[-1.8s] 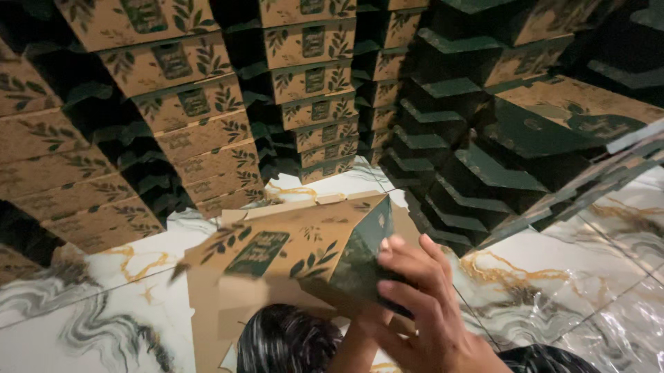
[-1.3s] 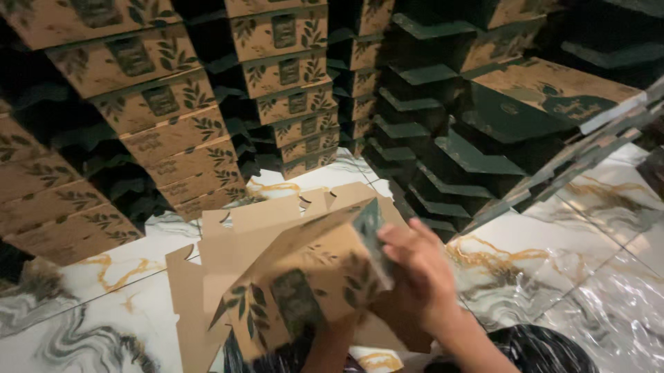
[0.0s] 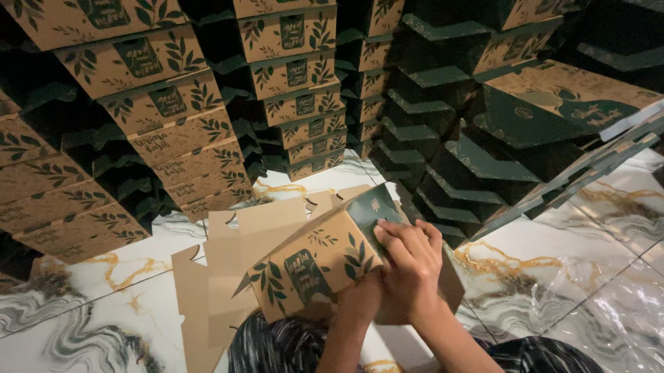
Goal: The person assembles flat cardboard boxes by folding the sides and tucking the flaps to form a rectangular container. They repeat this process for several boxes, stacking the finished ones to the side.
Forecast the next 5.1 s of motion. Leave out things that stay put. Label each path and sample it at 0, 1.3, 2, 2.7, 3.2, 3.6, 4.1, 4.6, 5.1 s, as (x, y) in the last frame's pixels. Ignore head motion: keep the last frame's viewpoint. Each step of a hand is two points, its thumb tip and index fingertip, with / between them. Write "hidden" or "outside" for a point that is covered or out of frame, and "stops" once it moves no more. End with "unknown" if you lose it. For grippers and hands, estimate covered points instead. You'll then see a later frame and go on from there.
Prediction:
brown and green printed cardboard box: (332, 259) (339, 249) (342, 252) (350, 256) (342, 260) (347, 264) (318, 256) (321, 274) (350, 248)
left hand: (376, 274)/(377, 274) (379, 319)/(379, 307) (362, 251)/(362, 244) (364, 246)/(366, 239) (370, 253)/(378, 246) (384, 255)/(390, 246) (375, 246)/(378, 246) (364, 261)/(367, 256) (401, 275)/(400, 267)
right hand: (386, 250)/(380, 229) (400, 262)/(409, 228) (410, 297)/(407, 272) (439, 286)/(434, 269) (408, 279)/(403, 257) (355, 276)/(352, 237) (369, 240)/(370, 229) (372, 264)/(370, 256) (395, 261)/(416, 227)

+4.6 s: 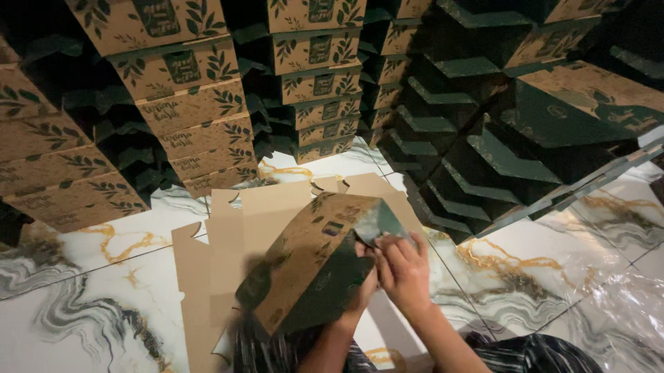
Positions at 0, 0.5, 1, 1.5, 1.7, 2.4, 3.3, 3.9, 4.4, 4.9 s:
brown and green printed cardboard box: (322, 259) (355, 234) (381, 247) (379, 251) (384, 252) (382, 242) (497, 98) (656, 61) (601, 65) (601, 65)
brown and green printed cardboard box: (259, 228) (259, 228) (259, 228) (259, 228) (259, 228) (259, 228) (259, 228) (259, 228) (259, 228) (270, 181)
left hand: (367, 250)/(370, 244) (411, 265)/(409, 257) (395, 271)/(383, 275) (376, 267)/(339, 233) (366, 298)/(351, 238) (363, 282)/(352, 238) (319, 236)/(341, 214) (310, 229)/(322, 216) (328, 228)/(334, 232) (355, 236)/(353, 234)
right hand: (379, 253)/(378, 244) (399, 251)/(422, 219) (440, 256)/(431, 254) (408, 251)/(414, 247) (411, 259)/(423, 237) (394, 283)/(399, 252) (562, 125)/(555, 97) outside (603, 210)/(601, 200) (337, 200)/(335, 180)

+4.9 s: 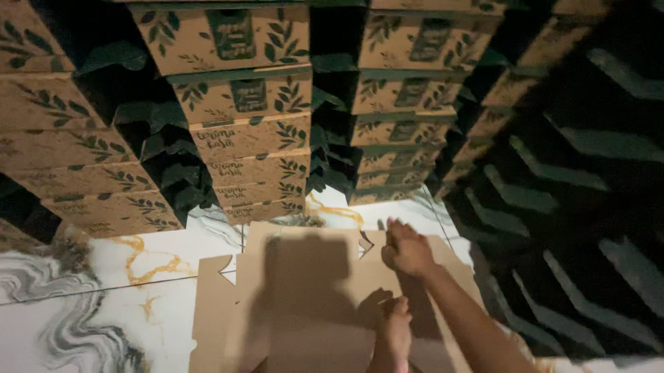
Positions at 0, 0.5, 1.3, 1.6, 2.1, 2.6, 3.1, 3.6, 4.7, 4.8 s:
brown and green printed cardboard box: (348, 300) (372, 365) outside outside outside outside outside outside outside outside
left hand: (398, 291)/(396, 286) (361, 292)/(367, 277) (356, 281)/(353, 291) (360, 285)/(354, 262) (389, 295)/(392, 298) (419, 327)/(417, 315) (423, 327)/(426, 324) (416, 333)/(418, 336) (425, 342)/(427, 341) (427, 343)/(428, 341)
right hand: (385, 247)/(387, 223) (405, 282)/(389, 252) (454, 338)/(443, 315) (458, 340)/(452, 321) (524, 348)/(518, 330) outside/(460, 346) outside/(471, 349) outside/(455, 368) outside outside

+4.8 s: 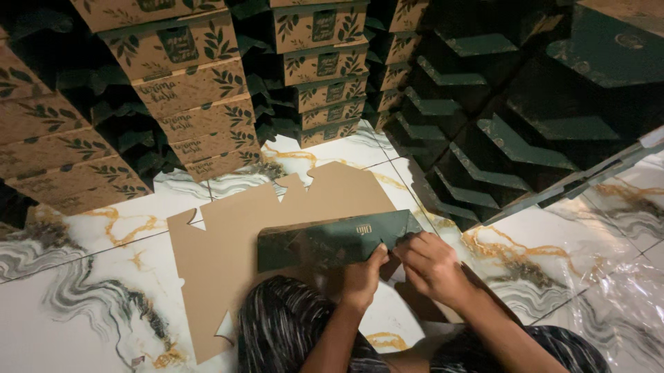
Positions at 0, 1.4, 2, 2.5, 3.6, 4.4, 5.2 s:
brown and green printed cardboard box: (358, 243) (395, 253) (354, 195) (361, 200) (330, 210) (353, 235) (322, 248)
left hand: (383, 248)/(385, 249) (390, 252)/(389, 239) (392, 215)/(399, 217) (416, 219)/(421, 203) (394, 205)/(381, 201) (388, 229)/(390, 225) (414, 248)/(405, 229)
right hand: (406, 266)/(397, 252) (334, 285)/(317, 265) (405, 223)/(405, 207) (430, 225)/(431, 199) (383, 316)/(376, 296) (431, 266)/(420, 249) (358, 215)/(353, 202)

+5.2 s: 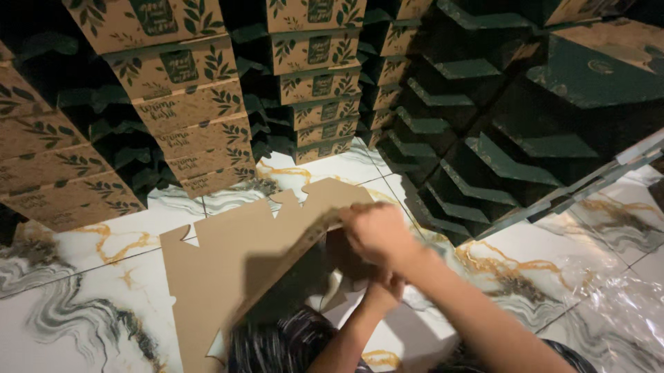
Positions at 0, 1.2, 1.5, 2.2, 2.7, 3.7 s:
brown and green printed cardboard box: (316, 264) (349, 235) (372, 214) (374, 244) (383, 246) (352, 219)
left hand: (407, 263)/(399, 244) (405, 247)/(400, 229) (421, 240)/(411, 218) (357, 250)/(325, 223) (357, 298)/(356, 241) (330, 218)/(318, 212)
right hand: (352, 230)/(347, 218) (395, 260)/(418, 226) (425, 238)/(425, 219) (402, 246)/(410, 238) (389, 291)/(397, 242) (384, 252)/(374, 221)

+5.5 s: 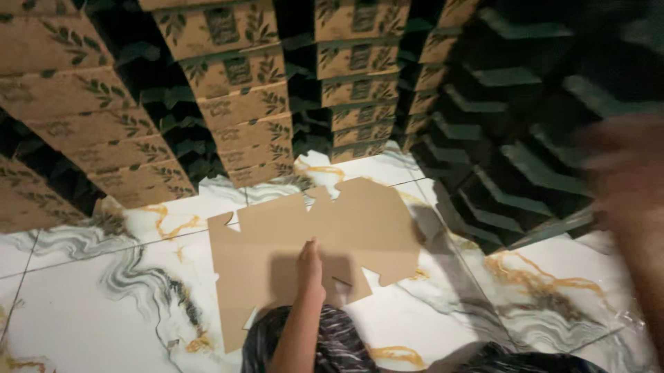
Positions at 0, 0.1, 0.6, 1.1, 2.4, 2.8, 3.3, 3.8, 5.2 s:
flat brown cardboard box blank: (322, 243) (322, 243) (315, 242) (330, 225) (323, 242) (313, 238) (326, 241) (331, 240) (325, 240)
left hand: (323, 232)/(323, 229) (323, 235)/(321, 234) (356, 244)/(333, 255) (332, 236)/(313, 237) (284, 259)/(275, 258) (279, 257)/(272, 251) (279, 265)/(276, 266) (270, 266)/(264, 264) (244, 256)/(246, 250)
right hand: (513, 184)/(543, 142) (444, 206)/(455, 169) (405, 224)/(427, 219) (423, 213)/(421, 207) (261, 201)/(266, 200) (286, 209)/(283, 215) (317, 248)/(314, 228) (354, 181)/(357, 186) (405, 322)/(389, 274)

